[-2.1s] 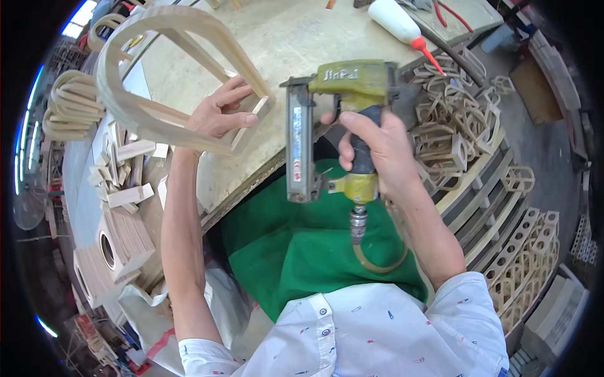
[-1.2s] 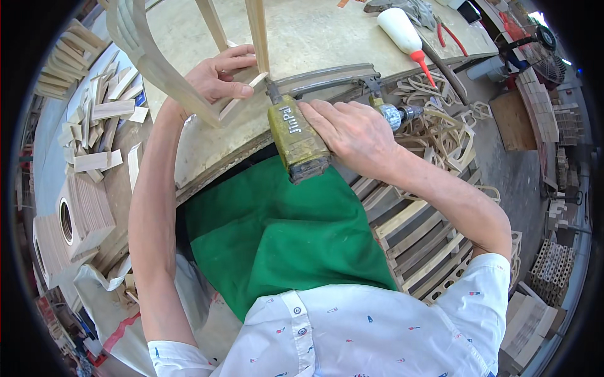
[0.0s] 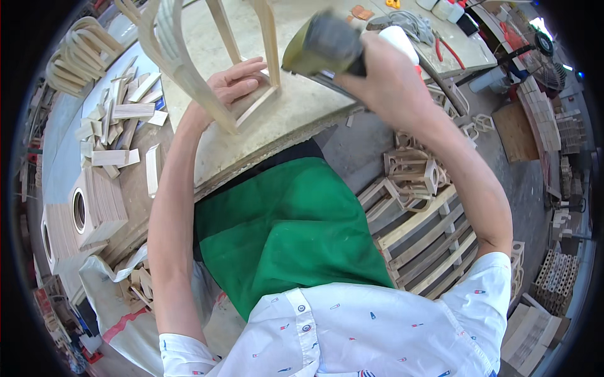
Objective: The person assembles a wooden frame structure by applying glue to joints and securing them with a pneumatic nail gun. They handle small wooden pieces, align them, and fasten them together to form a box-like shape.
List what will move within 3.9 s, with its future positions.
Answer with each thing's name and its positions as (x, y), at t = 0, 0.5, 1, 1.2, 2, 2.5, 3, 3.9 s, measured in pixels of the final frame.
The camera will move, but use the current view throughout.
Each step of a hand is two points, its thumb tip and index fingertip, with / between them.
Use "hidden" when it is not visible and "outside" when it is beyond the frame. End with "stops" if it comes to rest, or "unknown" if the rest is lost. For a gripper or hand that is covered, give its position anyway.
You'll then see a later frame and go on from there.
arched wooden frame: (212, 57) (226, 55) (222, 60) (223, 58) (213, 68) (213, 68) (206, 71) (206, 66)
short wooden slat: (154, 170) (154, 170) (154, 170) (154, 170) (170, 175) (239, 139) (252, 121) (240, 120)
left hand: (256, 82)/(265, 66) (204, 93)/(194, 78) (208, 124)/(196, 122) (200, 146)/(184, 137) (171, 183)/(165, 182) (205, 136)/(202, 109) (221, 140)/(222, 125) (229, 140)/(229, 119)
right hand: (341, 74)/(350, 47) (328, 34)/(333, 48) (284, 114)/(284, 88) (271, 114)/(271, 96) (264, 115)/(261, 91) (262, 126)/(253, 120) (276, 115)/(268, 107) (252, 114)/(252, 107)

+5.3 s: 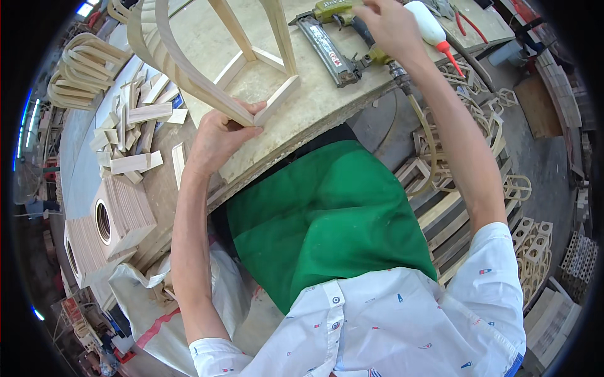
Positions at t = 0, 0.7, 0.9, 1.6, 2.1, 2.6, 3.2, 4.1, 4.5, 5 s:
yellow-green pneumatic nail gun: (344, 33) (336, 131) (316, 146) (313, 150) (312, 149) (314, 148) (313, 149) (354, 105) (350, 105) (405, 76)
arched wooden frame: (217, 52) (221, 64) (223, 63) (224, 68) (224, 68) (223, 66) (220, 64) (200, 53) (201, 51) (219, 58)
short wooden slat: (277, 100) (277, 95) (278, 94) (278, 94) (277, 93) (277, 93) (276, 93) (262, 106) (261, 106) (277, 103)
left hand: (259, 131)/(262, 109) (257, 130)/(259, 110) (258, 128)/(261, 108) (258, 129)/(262, 107) (257, 129)/(261, 106) (256, 128)/(260, 108) (253, 130)/(256, 115) (269, 103)/(271, 70) (273, 101)/(275, 69) (279, 99)/(284, 66)
right hand: (354, 10)/outside (350, 134)/(339, 130) (327, 155)/(319, 148) (320, 160)/(313, 152) (320, 159)/(313, 150) (319, 159)/(313, 151) (317, 160)/(310, 159) (358, 113)/(348, 109) (355, 114)/(345, 109) (406, 86)/(394, 85)

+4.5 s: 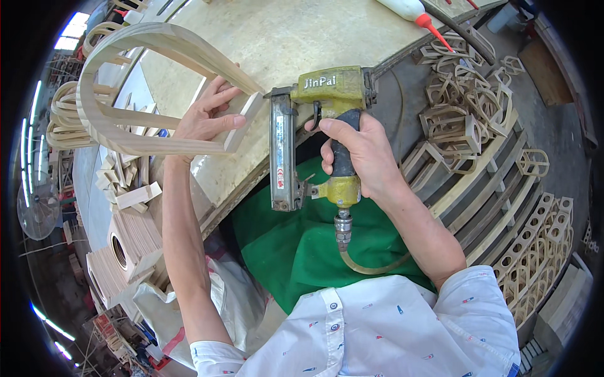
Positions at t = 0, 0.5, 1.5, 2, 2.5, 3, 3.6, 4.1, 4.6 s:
yellow-green pneumatic nail gun: (319, 113) (369, 73) (316, 121) (316, 121) (318, 123) (318, 124) (309, 25) (291, 45) (302, 32)
arched wooden frame: (165, 90) (189, 87) (192, 92) (189, 92) (188, 91) (186, 94) (172, 87) (152, 124) (173, 97)
short wooden slat: (243, 122) (259, 115) (254, 114) (253, 113) (253, 115) (253, 115) (247, 117) (230, 137) (248, 122)
left hand: (245, 121)/(245, 85) (252, 117)/(253, 79) (251, 117)/(251, 79) (251, 116)/(251, 78) (251, 116)/(250, 79) (249, 116)/(249, 80) (211, 121)/(211, 103) (178, 197)/(170, 178) (179, 127)/(173, 116)
right hand: (326, 122)/(317, 117) (364, 88)/(354, 87) (335, 132)/(305, 111) (332, 133)/(306, 113) (332, 137)/(309, 117) (331, 137)/(309, 118) (298, 10)/(316, 6) (294, 26)/(302, 22) (315, 22)/(317, 8)

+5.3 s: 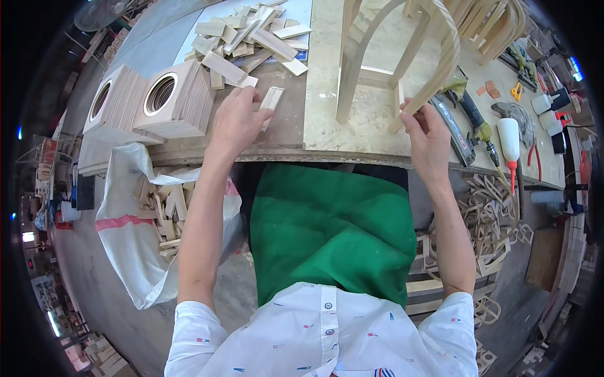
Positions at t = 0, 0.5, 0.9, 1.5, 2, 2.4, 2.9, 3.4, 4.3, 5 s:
yellow-green pneumatic nail gun: (461, 108) (461, 108) (461, 108) (461, 108) (461, 108) (461, 108) (461, 108) (461, 108) (461, 108) (478, 159)
arched wooden frame: (392, 57) (395, 63) (387, 68) (378, 59) (382, 61) (382, 59) (382, 58) (380, 59) (381, 60) (384, 69)
short wooden slat: (399, 99) (406, 96) (409, 97) stops
short wooden slat: (270, 107) (346, 154) (396, 136) (407, 134) (408, 131) (408, 132) (407, 132) (406, 130) (410, 124) (408, 129)
left hand: (268, 111)/(254, 100) (321, 165)/(314, 155) (332, 113)/(343, 92) (353, 125)/(364, 110) (360, 131)/(371, 114) (363, 134)/(372, 117) (365, 133)/(381, 120) (367, 136)/(375, 123) (357, 134)/(368, 120) (364, 130)/(372, 119)
right hand: (403, 115)/(407, 103) (357, 178)/(355, 155) (392, 141)/(393, 133) (394, 133)/(394, 128) (400, 129)/(398, 124) (397, 130)/(395, 123) (397, 130)/(391, 120) (397, 130)/(393, 120) (463, 103)/(466, 93) (486, 164)/(479, 169)

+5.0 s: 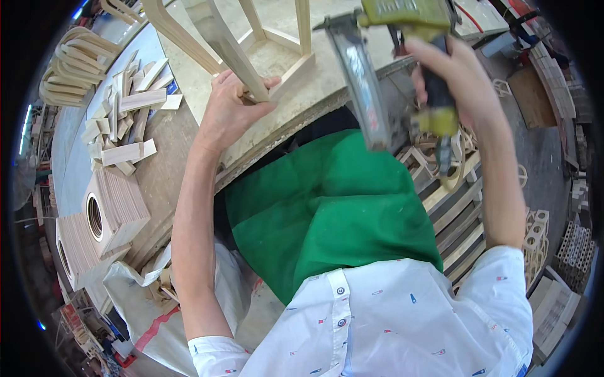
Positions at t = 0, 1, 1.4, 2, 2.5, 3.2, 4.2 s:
yellow-green pneumatic nail gun: (396, 47) (334, 125) (332, 125) (331, 128) (328, 129) (345, 119) (360, 88)
arched wooden frame: (241, 40) (238, 39) (238, 39) (235, 39) (235, 39) (225, 18) (213, 29)
left hand: (269, 105)/(269, 89) (267, 103)/(269, 84) (266, 104)/(269, 83) (264, 105)/(268, 87) (264, 106)/(268, 87) (252, 101)/(265, 72) (291, 80)/(298, 45)
right hand: (408, 47)/(406, 57) (346, 132)/(333, 126) (344, 131)/(329, 130) (344, 132)/(329, 138) (342, 134)/(326, 138) (361, 125)/(346, 123) (374, 92)/(358, 88)

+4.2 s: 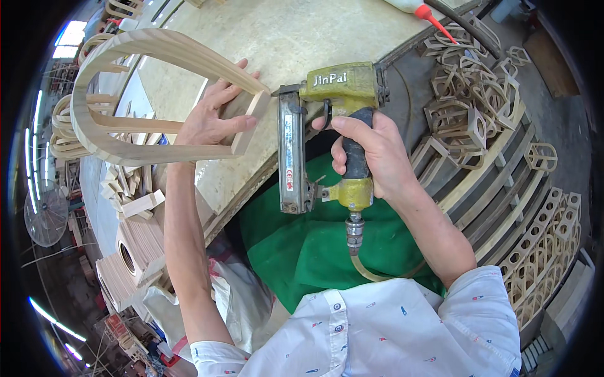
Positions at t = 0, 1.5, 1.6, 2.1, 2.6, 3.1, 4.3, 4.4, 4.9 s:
yellow-green pneumatic nail gun: (328, 113) (310, 130) (313, 128) (311, 133) (314, 133) (313, 131) (298, 21) (294, 21) (254, 10)
arched wooden frame: (165, 99) (183, 93) (183, 94) (176, 98) (175, 96) (172, 95) (172, 88) (167, 90) (145, 128)
short wooden slat: (251, 123) (253, 118) (253, 118) (250, 120) (251, 120) (250, 119) (250, 119) (244, 124) (206, 142)
left hand: (255, 123)/(258, 77) (252, 116)/(263, 72) (253, 116)/(262, 73) (255, 118)/(262, 74) (254, 118)/(262, 74) (253, 118)/(261, 76) (225, 154)/(221, 136) (211, 154)/(212, 138) (125, 188)/(138, 168)
right hand: (337, 122)/(323, 117) (345, 119)/(316, 97) (345, 121)/(318, 101) (340, 125)/(313, 106) (343, 129)/(313, 110) (339, 130)/(316, 109) outside/(300, 8) (292, 1)/(298, 14) (255, 61)/(260, 37)

